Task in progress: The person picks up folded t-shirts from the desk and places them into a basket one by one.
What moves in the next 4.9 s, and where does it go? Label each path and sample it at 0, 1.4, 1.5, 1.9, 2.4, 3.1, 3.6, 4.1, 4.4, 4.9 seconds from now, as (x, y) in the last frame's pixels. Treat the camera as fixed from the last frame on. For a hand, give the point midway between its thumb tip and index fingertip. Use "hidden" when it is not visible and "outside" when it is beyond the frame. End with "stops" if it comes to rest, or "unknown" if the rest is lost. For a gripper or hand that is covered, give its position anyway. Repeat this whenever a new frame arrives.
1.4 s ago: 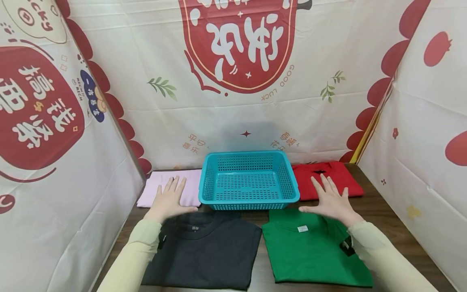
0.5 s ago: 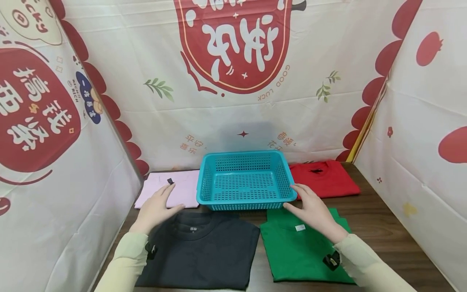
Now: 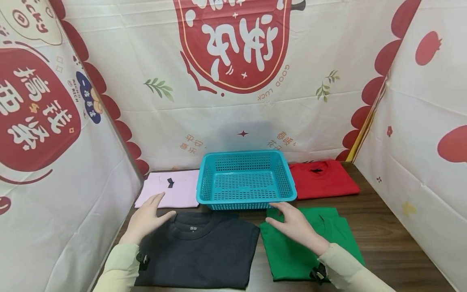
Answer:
left hand: (176, 203) (158, 227) (158, 229) (158, 230) (157, 229) (156, 229) (157, 233) (158, 234) (159, 236) (158, 239)
right hand: (274, 212) (253, 237) (253, 236) (255, 232) (243, 236) (240, 238) stops

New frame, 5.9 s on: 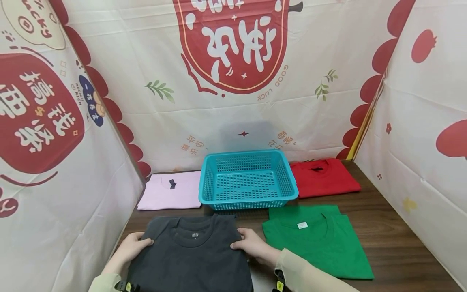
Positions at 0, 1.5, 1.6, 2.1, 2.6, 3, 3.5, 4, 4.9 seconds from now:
dark gray folded t-shirt: (192, 256) (188, 254) (188, 252) (189, 248) (195, 240) (204, 230) (216, 216) (226, 204) (237, 191)
left hand: (159, 240) (150, 236) (149, 234) (148, 231) (155, 223) (164, 216) (176, 205) (186, 194) (198, 181)
right hand: (237, 240) (238, 235) (238, 234) (240, 230) (248, 222) (256, 210) (268, 195) (278, 185) (287, 173)

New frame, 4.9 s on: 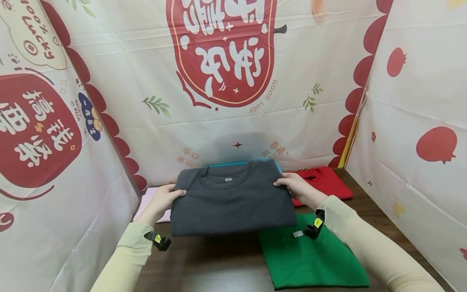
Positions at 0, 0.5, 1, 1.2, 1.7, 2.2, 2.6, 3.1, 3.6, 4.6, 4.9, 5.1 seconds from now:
dark gray folded t-shirt: (231, 200) (233, 194) (236, 188) (237, 186) (239, 183) (240, 181) (240, 179) (242, 181) (241, 183) (241, 188) stops
left hand: (193, 190) (196, 186) (200, 181) (201, 179) (205, 175) (207, 171) (210, 169) (213, 169) (216, 170) (217, 175) stops
right hand: (280, 180) (281, 176) (281, 169) (281, 167) (282, 165) (282, 162) (282, 159) (280, 160) (279, 161) (275, 169) stops

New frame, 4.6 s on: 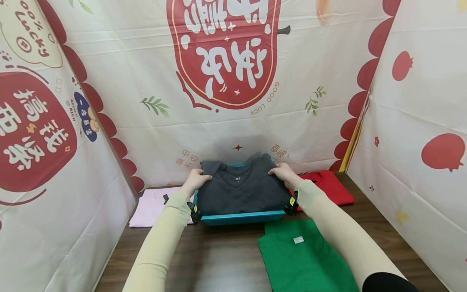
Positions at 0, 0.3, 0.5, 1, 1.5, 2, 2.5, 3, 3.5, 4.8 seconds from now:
left hand: (216, 178) (218, 180) (219, 179) (218, 183) (219, 181) (219, 183) (220, 185) (220, 185) (220, 187) (231, 186)
right hand: (276, 172) (277, 173) (277, 174) (275, 177) (275, 178) (273, 182) (274, 184) (273, 185) (275, 184) (270, 183)

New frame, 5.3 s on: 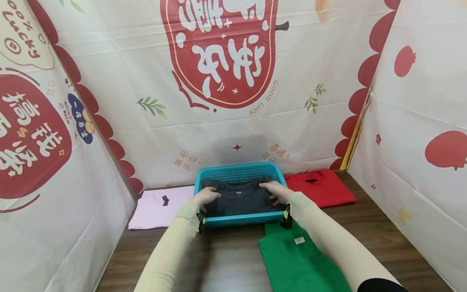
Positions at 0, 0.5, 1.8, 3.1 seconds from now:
green folded t-shirt: (300, 260) (300, 260) (300, 260) (316, 260)
left hand: (225, 193) (226, 194) (264, 219) (276, 242)
right hand: (271, 185) (271, 186) (353, 218) (350, 239)

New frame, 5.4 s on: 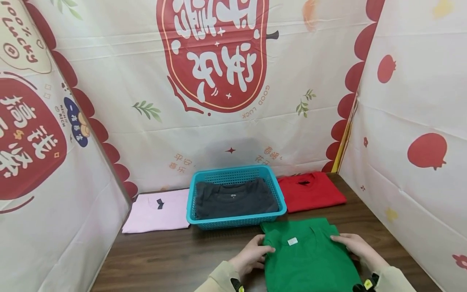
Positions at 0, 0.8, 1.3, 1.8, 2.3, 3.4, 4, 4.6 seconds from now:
green folded t-shirt: (306, 258) (303, 260) (288, 262) (270, 263) (253, 265) (249, 262) (247, 261) (245, 261)
left hand: (279, 243) (273, 250) (258, 254) (241, 256) (225, 259) (220, 254) (217, 252) (213, 252)
right hand: (340, 237) (336, 243) (322, 247) (303, 246) (289, 248) (287, 246) (287, 243) (286, 242)

